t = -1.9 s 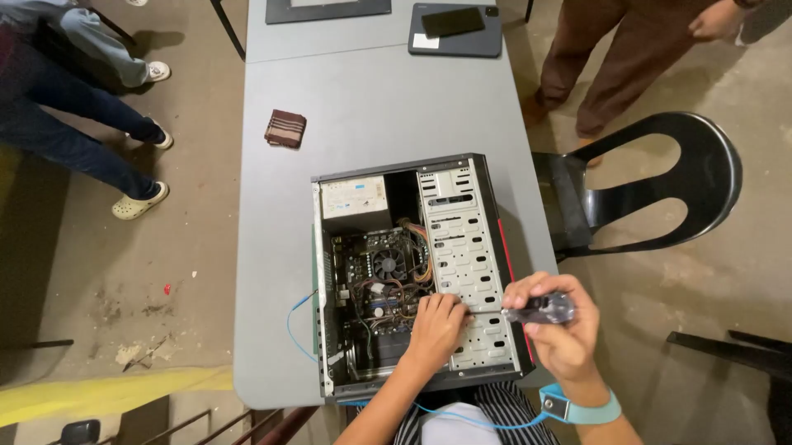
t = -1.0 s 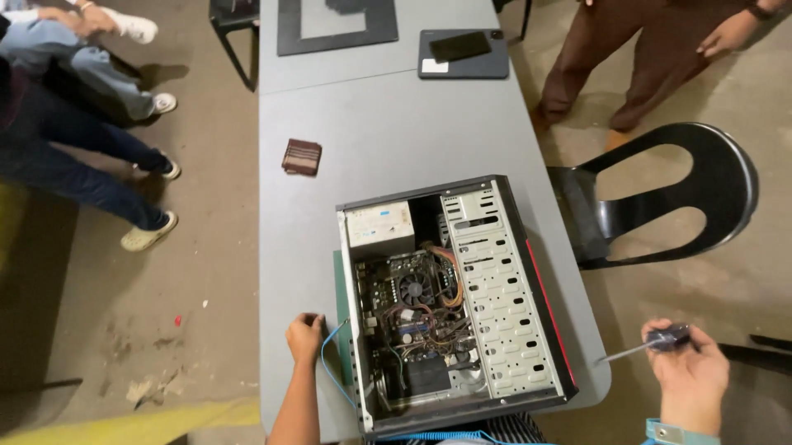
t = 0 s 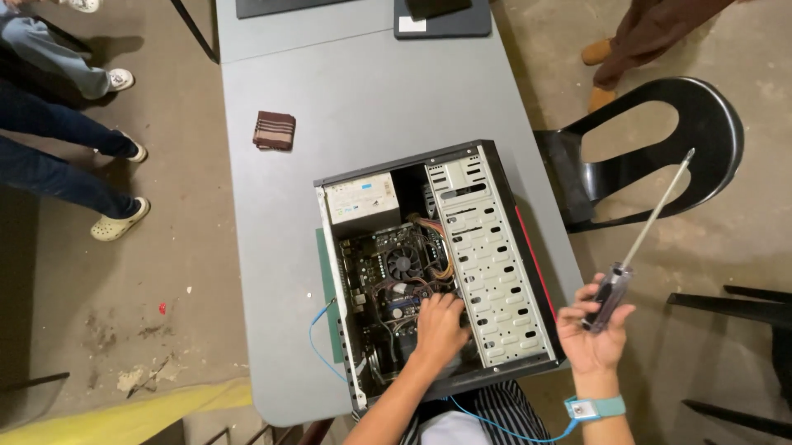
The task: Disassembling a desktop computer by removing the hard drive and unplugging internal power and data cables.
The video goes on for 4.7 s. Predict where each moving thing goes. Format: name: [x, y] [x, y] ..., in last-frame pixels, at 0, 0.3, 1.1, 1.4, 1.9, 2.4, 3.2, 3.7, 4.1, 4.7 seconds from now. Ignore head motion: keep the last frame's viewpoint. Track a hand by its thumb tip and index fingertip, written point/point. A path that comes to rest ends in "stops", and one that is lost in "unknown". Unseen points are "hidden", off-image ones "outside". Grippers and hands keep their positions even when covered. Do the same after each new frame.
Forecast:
black-handled screwdriver: [624, 268] [553, 264] [545, 264] [543, 264] [518, 260] [474, 231] [310, 248] [404, 276] [399, 284] [302, 219]
silver hard drive: hidden hidden [445, 316] [444, 315] [405, 311] [314, 276] [294, 278] [275, 234] [274, 229] [271, 228]
left hand: [460, 327]/[460, 312] [461, 327]/[458, 318] [442, 324]/[449, 306] [427, 330]/[436, 307] [387, 334]/[386, 313] [294, 306]/[296, 298] [254, 290]/[272, 271] [254, 238]/[255, 235] [274, 231]/[239, 236] [293, 252]/[241, 250]
right hand: [627, 311]/[600, 278] [543, 294]/[538, 264] [516, 281]/[525, 277] [513, 283]/[522, 276] [496, 291]/[502, 281] [439, 276]/[453, 254] [252, 291]/[286, 269] [370, 304]/[384, 306] [381, 314]/[378, 305] [298, 234]/[305, 237]

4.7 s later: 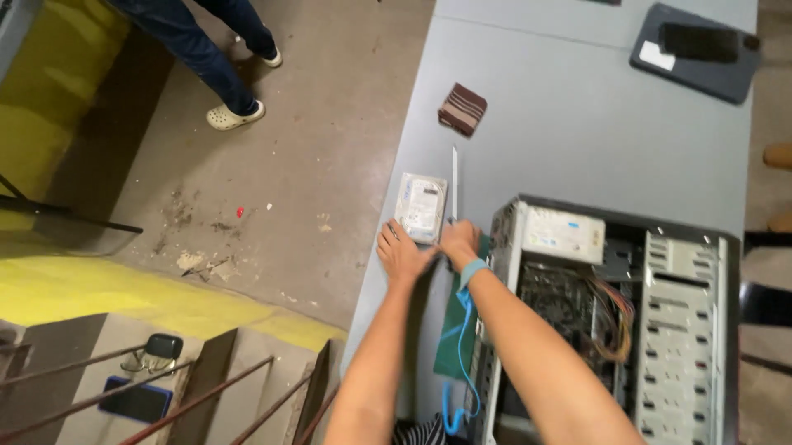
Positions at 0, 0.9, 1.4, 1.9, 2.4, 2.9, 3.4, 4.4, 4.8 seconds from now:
black-handled screwdriver: [454, 213] [472, 227] stops
left hand: [443, 247]/[391, 220] [421, 286]/[415, 275] [439, 293]/[436, 285] [414, 213]/[414, 209] [586, 387]/[583, 378] [567, 410]/[562, 400] [594, 393]/[578, 385] [584, 379]/[575, 381] [607, 387]/[594, 381]
right hand: [448, 227]/[450, 232] [647, 334]/[649, 321] unknown

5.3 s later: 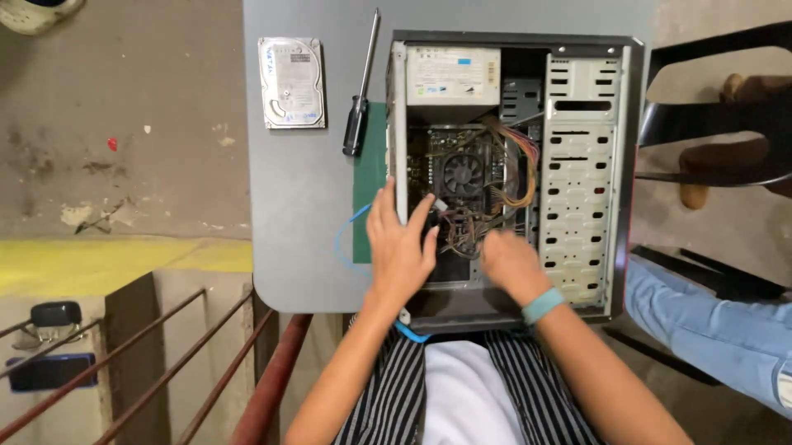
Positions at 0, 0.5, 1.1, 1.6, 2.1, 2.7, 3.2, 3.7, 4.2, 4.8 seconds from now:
short black SATA data cable: [485, 237] [480, 254] [475, 253] [476, 261] [473, 264] stops
left hand: [431, 228]/[428, 200] [413, 222]/[426, 196] [423, 219]/[426, 197] [424, 222]/[424, 199] [430, 226]/[428, 202] [434, 227]/[430, 200] [435, 229]/[428, 197] [481, 265]/[495, 230] [479, 257]/[493, 229] [477, 253]/[493, 228]
right hand: [481, 252]/[494, 263] [478, 280]/[487, 273] [486, 247]/[494, 252] [479, 245]/[494, 248] [485, 247]/[493, 252] stops

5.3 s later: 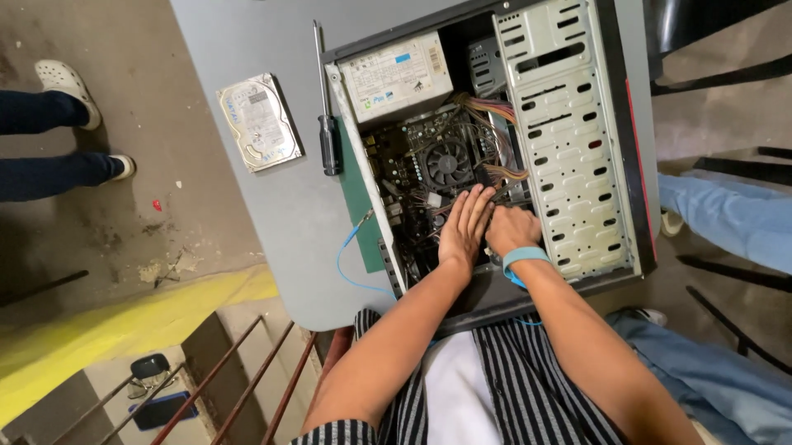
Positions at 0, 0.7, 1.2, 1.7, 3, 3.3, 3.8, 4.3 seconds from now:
right hand: [494, 223]/[500, 227] [493, 219]/[502, 227] [491, 214]/[500, 226] [490, 207]/[499, 224] [492, 212]/[501, 219] [492, 210]/[499, 222] [494, 213]/[502, 224] [498, 218]/[501, 228]

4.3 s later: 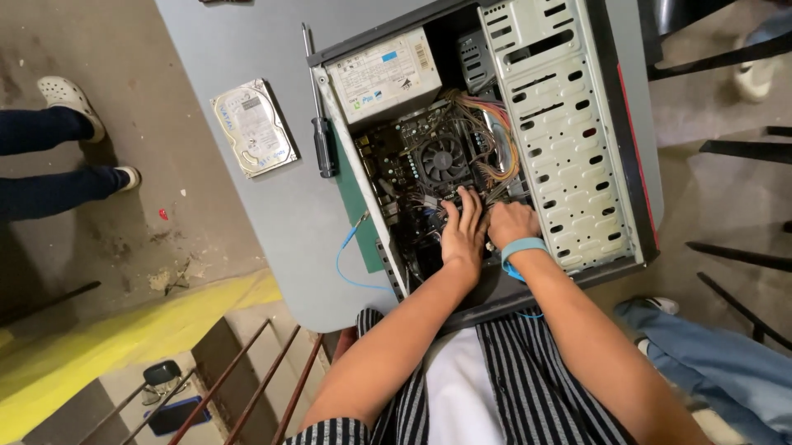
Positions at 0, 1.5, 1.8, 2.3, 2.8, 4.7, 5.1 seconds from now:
short black SATA data cable: [489, 244] [489, 240] [493, 242] [474, 241] [461, 238] [234, 140] [234, 140]
left hand: [474, 242]/[487, 211] [467, 238]/[473, 211] [478, 239]/[479, 213] [470, 254]/[474, 221] [445, 261]/[452, 238] [255, 169]/[219, 175] [389, 266]/[383, 256]
right hand: [497, 214]/[501, 224] [493, 219]/[501, 224] [480, 205]/[499, 218] [476, 217]/[481, 215] [501, 236]/[493, 195] unknown

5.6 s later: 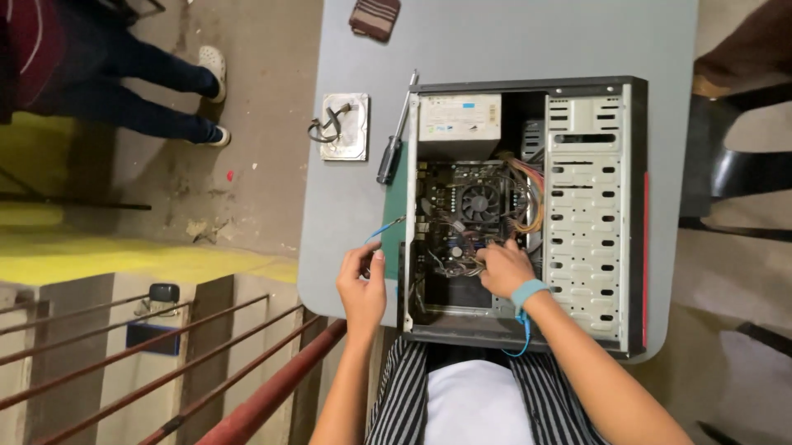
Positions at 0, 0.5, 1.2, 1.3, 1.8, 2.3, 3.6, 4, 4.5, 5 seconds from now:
bundle of multicolored power cables: [483, 255] [483, 250] [481, 253] [478, 251] [472, 254] [469, 263] [496, 257] [500, 262] stops
left hand: [379, 252]/[380, 244] [394, 238]/[391, 227] [436, 269]/[438, 269] [436, 266]/[437, 267] [452, 257]/[438, 250] [451, 274]/[436, 271] [485, 256]/[489, 259] [483, 256]/[483, 263] [507, 277]/[495, 272] [509, 281]/[507, 274]
right hand: [484, 271]/[479, 259] [480, 261]/[482, 253] [501, 260]/[493, 242] [498, 260]/[494, 249] [491, 261]/[497, 260] [483, 307]/[488, 289] [491, 313]/[485, 303] [491, 309]/[486, 304] [491, 310]/[485, 305] [502, 306]/[491, 296]

